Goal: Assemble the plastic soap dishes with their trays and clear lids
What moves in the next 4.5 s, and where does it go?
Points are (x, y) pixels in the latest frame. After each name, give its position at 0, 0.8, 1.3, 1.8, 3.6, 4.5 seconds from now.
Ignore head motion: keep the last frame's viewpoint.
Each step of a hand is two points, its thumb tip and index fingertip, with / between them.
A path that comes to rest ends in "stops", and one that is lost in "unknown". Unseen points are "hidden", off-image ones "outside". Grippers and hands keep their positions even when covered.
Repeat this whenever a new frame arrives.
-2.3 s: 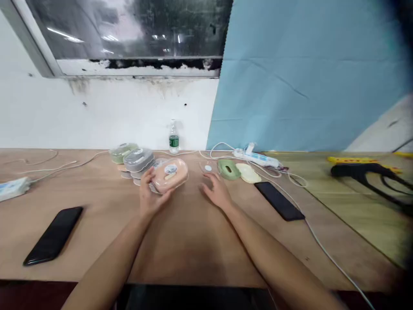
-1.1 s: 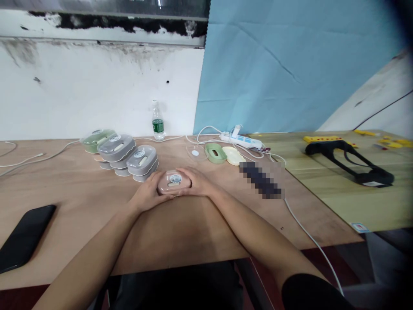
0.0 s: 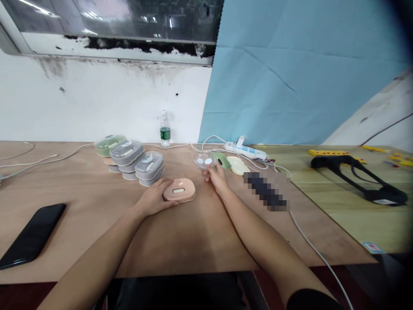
peach soap dish shell: (179, 190) (179, 190) (178, 185) (176, 181) hidden (207, 157)
clear plastic lid: (200, 161) (203, 161) (190, 159) stops
green soap dish shell: (221, 160) (221, 160) (221, 160) (221, 160) (221, 160) (207, 166)
left hand: (177, 204)/(175, 182) (177, 205)/(175, 182) (176, 200)/(169, 172) (174, 195)/(165, 170) (189, 228)/(194, 205) (189, 226)/(193, 203)

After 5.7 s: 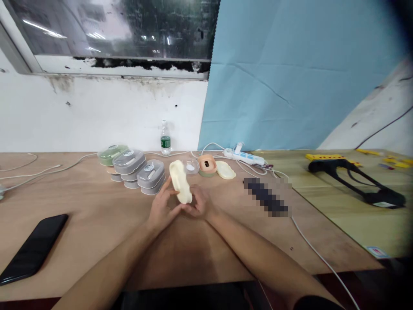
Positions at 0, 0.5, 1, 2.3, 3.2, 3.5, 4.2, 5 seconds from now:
cream soap tray: (181, 182) (230, 158) (225, 166) stops
gray soap dish shell: (151, 174) (151, 174) (151, 174) (151, 174) (151, 174) (151, 174) (152, 173) (177, 193)
clear plastic lid: (150, 170) (150, 170) (150, 170) (150, 170) (150, 170) (150, 170) (152, 168) (178, 187)
left hand: (183, 202)/(179, 193) (185, 209)/(186, 200) (186, 212)/(188, 205) (187, 212)/(188, 206) (186, 213)/(187, 206) (186, 213)/(187, 206) (158, 184)/(149, 170) (177, 204)/(177, 192)
right hand: (183, 206)/(183, 193) (233, 169)/(232, 164) (229, 175)/(225, 173) (213, 170)/(212, 171) (213, 171)/(211, 171) (212, 171)/(212, 168) (202, 178)/(200, 178) (194, 191)/(192, 175)

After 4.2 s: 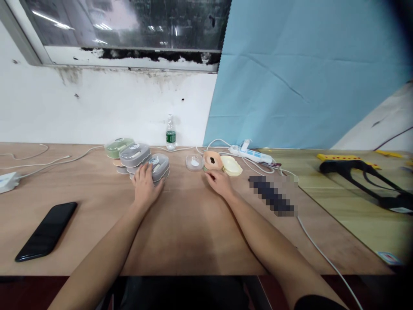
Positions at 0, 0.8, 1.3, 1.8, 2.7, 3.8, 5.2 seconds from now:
gray soap dish shell: (157, 167) (181, 187) (186, 194) (191, 199) (187, 199) (186, 200) (155, 172)
clear plastic lid: (156, 162) (182, 181) (187, 185) (189, 165) (193, 160) stops
left hand: (162, 178)/(153, 163) (180, 198)/(181, 186) (184, 204)/(181, 176) (186, 210)/(181, 175) (186, 215)/(185, 184) (187, 215)/(186, 187) (159, 185)/(156, 169)
right hand: (207, 174)/(204, 174) (197, 186)/(196, 170) (198, 184)/(192, 179) (196, 170)/(195, 175) (192, 167)/(191, 166) (195, 166)/(192, 163) (184, 186)/(181, 185)

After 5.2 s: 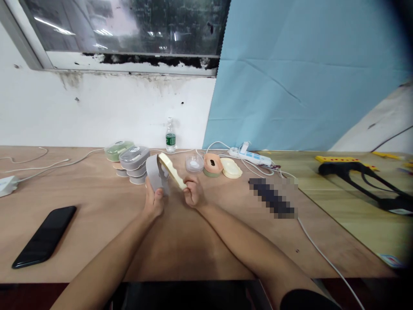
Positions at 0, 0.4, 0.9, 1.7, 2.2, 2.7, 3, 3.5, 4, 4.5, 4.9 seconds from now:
gray soap dish shell: (156, 175) (169, 180) (173, 181) (176, 182) (177, 183) (178, 182) (178, 182) (178, 183) (177, 183) (178, 183) (170, 180)
cream soap tray: (172, 171) (227, 147) (229, 161) (229, 162) (227, 160) (232, 165) stops
left hand: (160, 189)/(157, 172) (172, 194)/(162, 171) (176, 196)/(166, 172) (177, 197)/(169, 173) (178, 198)/(170, 174) (178, 198)/(170, 173) (178, 198)/(171, 174) (178, 198)/(171, 174) (179, 198)/(171, 174) (178, 197)/(171, 173) (168, 191)/(164, 173)
right hand: (185, 189)/(182, 188) (227, 164)/(225, 164) (229, 169)/(228, 170) (227, 171)/(230, 173) (219, 168)/(221, 166) (217, 171)/(211, 167) (215, 172)/(209, 169) (214, 171)/(209, 168) (213, 170)/(209, 168) (212, 170)/(209, 168) (184, 199)/(182, 187)

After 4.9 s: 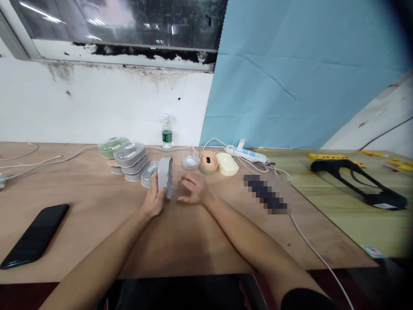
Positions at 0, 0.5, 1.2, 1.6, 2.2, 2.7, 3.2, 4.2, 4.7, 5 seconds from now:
gray soap dish shell: (165, 177) (201, 148) (210, 155) stops
gray soap dish shell: (149, 175) (149, 175) (161, 176) (163, 178) (165, 177) (166, 178) (166, 178) (176, 185) stops
clear plastic lid: (151, 170) (151, 170) (161, 171) (163, 172) (165, 172) (166, 173) (166, 173) (177, 180) (193, 166) (190, 162)
left hand: (164, 189)/(160, 170) (169, 185)/(165, 171) (171, 188)/(168, 177) (172, 189)/(170, 178) (172, 190)/(171, 179) (172, 191)/(171, 179) (172, 191)/(171, 179) (175, 199)/(167, 172) (173, 198)/(168, 175) (174, 199)/(171, 177)
right hand: (179, 196)/(178, 184) (205, 171)/(198, 163) (210, 165)/(208, 161) (209, 165)/(208, 161) (211, 163)/(209, 161) (210, 164)/(208, 162) (210, 163)/(208, 161) (182, 187)/(181, 173) (204, 165)/(204, 163) (202, 162)/(202, 162)

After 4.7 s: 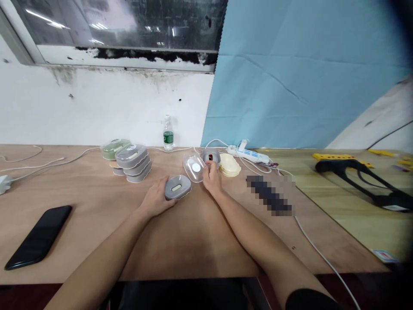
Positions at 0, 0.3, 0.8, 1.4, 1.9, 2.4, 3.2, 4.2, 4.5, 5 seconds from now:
gray soap dish shell: (177, 188) (178, 187) (178, 188) (178, 187) (176, 186) (192, 163) (214, 156) (211, 156) stops
clear plastic lid: (195, 167) (192, 163) (189, 162) stops
cream soap tray: hidden hidden hidden hidden hidden (175, 195) (177, 194) (178, 195) (178, 194) (170, 179)
left hand: (175, 199)/(170, 176) (176, 200)/(172, 178) (176, 200)/(174, 181) (177, 200)/(174, 182) (177, 200)/(169, 175) (177, 194)/(167, 173) (179, 200)/(177, 186) (179, 199)/(178, 187) (181, 208)/(178, 187) (173, 188)/(165, 171)
right hand: (205, 166)/(205, 163) (204, 163)/(204, 163) (194, 169)/(197, 163) (193, 172)/(193, 163) (183, 189)/(180, 174) (199, 171)/(198, 169) (225, 159)/(230, 156) (213, 159)/(221, 155) (212, 161)/(221, 155) (195, 177)/(200, 164)

